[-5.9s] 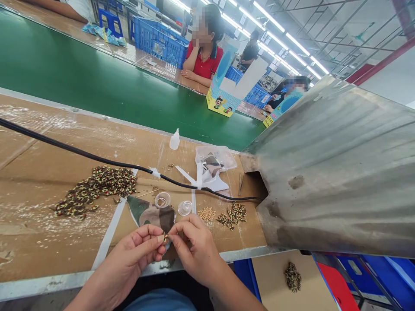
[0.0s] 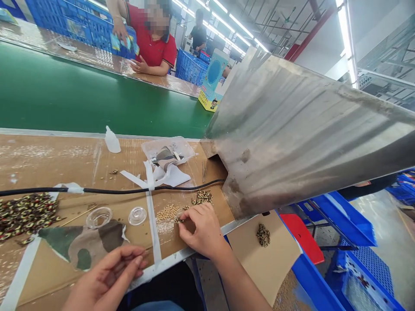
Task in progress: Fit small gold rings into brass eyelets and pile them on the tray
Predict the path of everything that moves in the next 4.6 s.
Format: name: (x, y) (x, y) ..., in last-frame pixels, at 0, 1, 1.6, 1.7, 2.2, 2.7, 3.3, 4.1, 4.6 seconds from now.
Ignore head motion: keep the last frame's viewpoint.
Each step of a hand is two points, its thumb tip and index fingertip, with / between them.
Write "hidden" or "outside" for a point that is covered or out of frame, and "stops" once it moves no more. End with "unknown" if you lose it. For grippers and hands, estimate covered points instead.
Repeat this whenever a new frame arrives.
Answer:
small brass eyelet: (178, 220) (117, 258) (115, 256) (114, 256) (111, 255) (92, 263) (100, 261) (104, 263) (103, 263)
left hand: (147, 265)/(143, 254) (114, 267)/(116, 258) (113, 265)/(114, 255) (112, 265)/(113, 255) (105, 266)/(110, 256) (94, 269)/(90, 264) (104, 264)/(100, 265) (110, 268)/(103, 270) (105, 266)/(100, 266)
right hand: (183, 223)/(183, 220) (130, 263)/(131, 258) (129, 262)/(124, 260) (129, 263)/(123, 260) (127, 263)/(124, 261) (120, 268)/(126, 261) (122, 261)/(120, 255) (113, 267)/(108, 264) (120, 268)/(113, 264)

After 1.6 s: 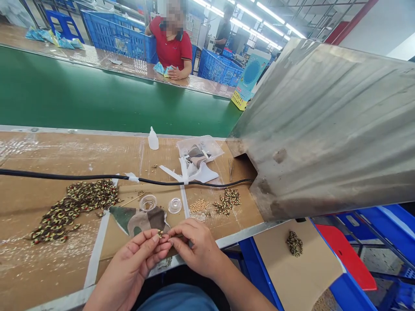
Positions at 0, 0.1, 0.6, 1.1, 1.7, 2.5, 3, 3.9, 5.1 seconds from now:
small brass eyelet: (161, 234) (161, 234) (157, 233) (147, 236) (152, 236) (154, 238) (154, 237) (156, 238) (149, 236)
left hand: (159, 241)/(159, 234) (159, 241)/(159, 234) (154, 241)/(157, 234) (152, 241)/(143, 237) (157, 238)/(150, 239) (161, 242)/(152, 244) (158, 240)/(150, 240) (160, 239)/(152, 242) (153, 243)/(147, 242)
right hand: (173, 241)/(169, 238) (173, 241)/(168, 238) (171, 242)/(169, 239) (164, 245)/(167, 240) (166, 239)/(163, 234) (160, 243)/(156, 240) (164, 244)/(159, 241) (162, 238)/(161, 238) (163, 242)/(161, 241)

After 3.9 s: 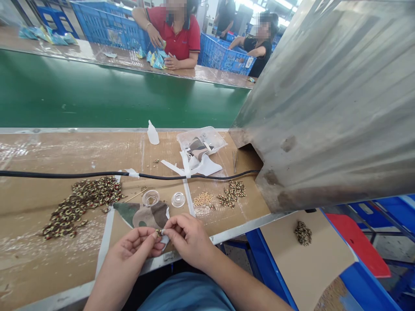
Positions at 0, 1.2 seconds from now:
left hand: (163, 234)/(157, 236) (155, 238)/(152, 236)

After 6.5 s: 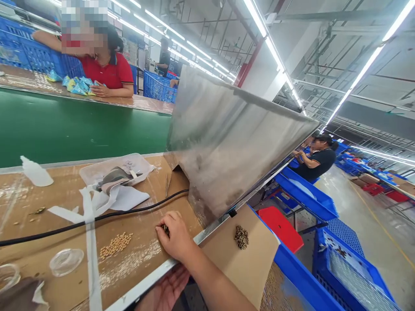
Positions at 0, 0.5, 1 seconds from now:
small heap of brass eyelets: (165, 230) (179, 273) (174, 278)
right hand: (159, 229)/(159, 228) (172, 269)/(176, 268) (177, 297)/(181, 292)

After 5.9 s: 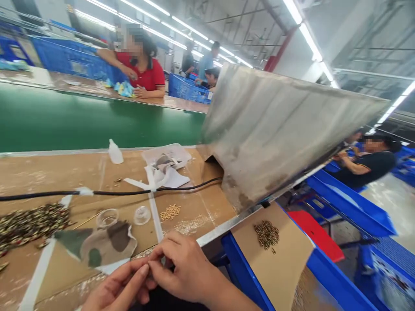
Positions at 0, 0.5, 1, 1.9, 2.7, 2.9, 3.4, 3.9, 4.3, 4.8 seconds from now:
right hand: (154, 267)/(154, 263) (149, 264)/(145, 264) (148, 265)/(143, 264) (149, 265)/(146, 265) (147, 268)/(143, 266) (146, 270)/(142, 268) (147, 271)/(141, 270) (140, 267)/(135, 268) (140, 269)/(136, 268) (142, 263)/(139, 266)

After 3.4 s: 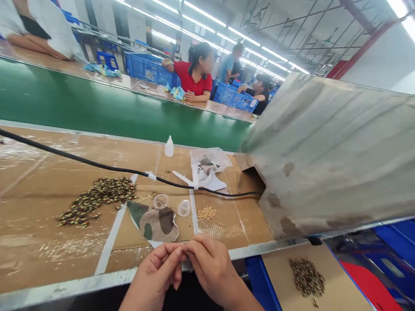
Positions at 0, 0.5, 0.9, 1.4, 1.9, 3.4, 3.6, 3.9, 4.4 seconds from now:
small brass eyelet: (182, 248) (179, 246) (179, 246) (179, 246) hidden hidden (157, 240) stops
left hand: (185, 250)/(185, 254) (178, 249)/(180, 249) (179, 249)/(178, 248) (179, 247)/(181, 253) (179, 247)/(182, 254) unknown
right hand: (189, 257)/(184, 254) (185, 251)/(180, 250) (184, 253)/(181, 250) (185, 247)/(182, 249) (187, 251)/(183, 254) (188, 201)/(189, 205) (187, 203)/(189, 206) (188, 202)/(189, 206) (189, 205)/(187, 208)

